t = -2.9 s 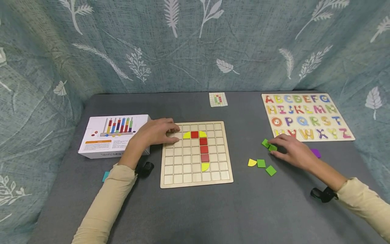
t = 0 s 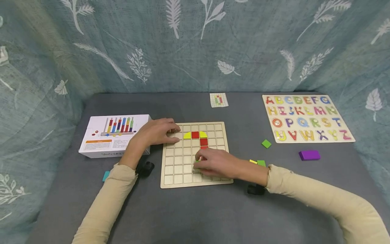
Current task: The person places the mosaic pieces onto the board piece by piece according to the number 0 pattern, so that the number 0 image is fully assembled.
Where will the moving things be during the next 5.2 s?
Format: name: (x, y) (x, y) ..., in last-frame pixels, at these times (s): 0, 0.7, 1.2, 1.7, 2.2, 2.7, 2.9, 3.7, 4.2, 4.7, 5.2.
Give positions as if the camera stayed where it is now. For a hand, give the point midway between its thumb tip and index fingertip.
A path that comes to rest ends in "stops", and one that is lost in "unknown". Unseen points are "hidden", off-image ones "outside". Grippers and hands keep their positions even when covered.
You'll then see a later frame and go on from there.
right hand: (190, 169) (186, 170) (187, 171) (193, 177) (242, 166) (253, 171) (252, 170) (241, 166) stops

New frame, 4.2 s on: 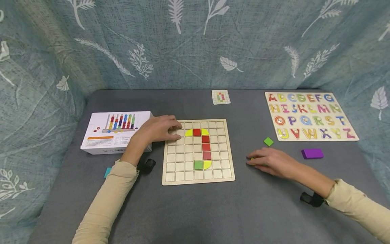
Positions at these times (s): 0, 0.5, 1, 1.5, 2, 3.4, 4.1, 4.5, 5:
yellow quarter-circle tile: (252, 161) (252, 159) (252, 160) (252, 160) (251, 161) (190, 163) (188, 166) stops
right hand: (242, 165) (243, 164) (242, 164) (241, 164) (240, 161) (180, 166) (180, 169) stops

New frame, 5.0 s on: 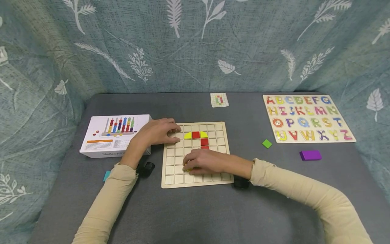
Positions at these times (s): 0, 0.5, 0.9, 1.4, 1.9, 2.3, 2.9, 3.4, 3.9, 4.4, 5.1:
green square tile: (267, 144) (267, 144) (267, 144) (267, 144) (267, 144) (267, 144) (267, 143) (267, 144) (266, 145) (262, 142) (222, 137)
right hand: (180, 171) (181, 172) (210, 160) (247, 149) (251, 143) (252, 143) (252, 144) (252, 145) (252, 146) (248, 143) (210, 140)

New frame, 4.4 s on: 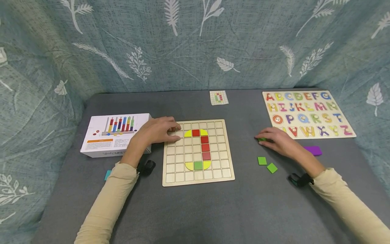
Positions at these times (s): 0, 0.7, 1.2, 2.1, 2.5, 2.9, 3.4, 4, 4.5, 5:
green square tile: (261, 139) (222, 135) (195, 142) (188, 143) stops
right hand: (248, 140) (210, 137) (184, 145) (178, 145) (178, 144) (178, 144) (179, 144) (220, 150) (249, 159) (252, 163)

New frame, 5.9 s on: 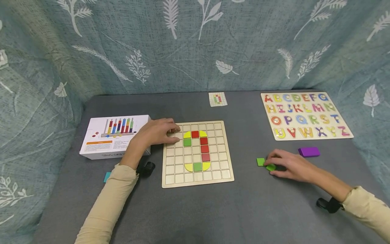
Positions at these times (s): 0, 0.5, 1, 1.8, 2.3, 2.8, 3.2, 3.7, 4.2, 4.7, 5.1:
green square tile: (271, 167) (271, 164) (253, 148) (191, 148) (186, 151) stops
right hand: (258, 168) (260, 165) (241, 150) (183, 151) (178, 153) (178, 153) (178, 153) (179, 152) (181, 154) (225, 163) (246, 165)

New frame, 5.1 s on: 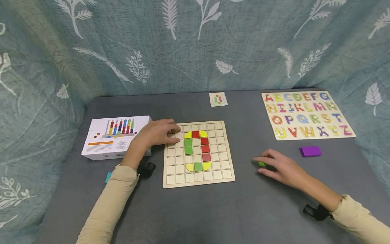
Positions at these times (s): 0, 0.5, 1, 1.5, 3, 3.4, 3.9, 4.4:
green square tile: (262, 163) (262, 163) (261, 162) (261, 162) (261, 164) (261, 165) (247, 158) (192, 157)
right hand: (247, 165) (251, 166) (253, 165) (252, 164) (248, 164) (249, 165) (234, 160) (184, 158)

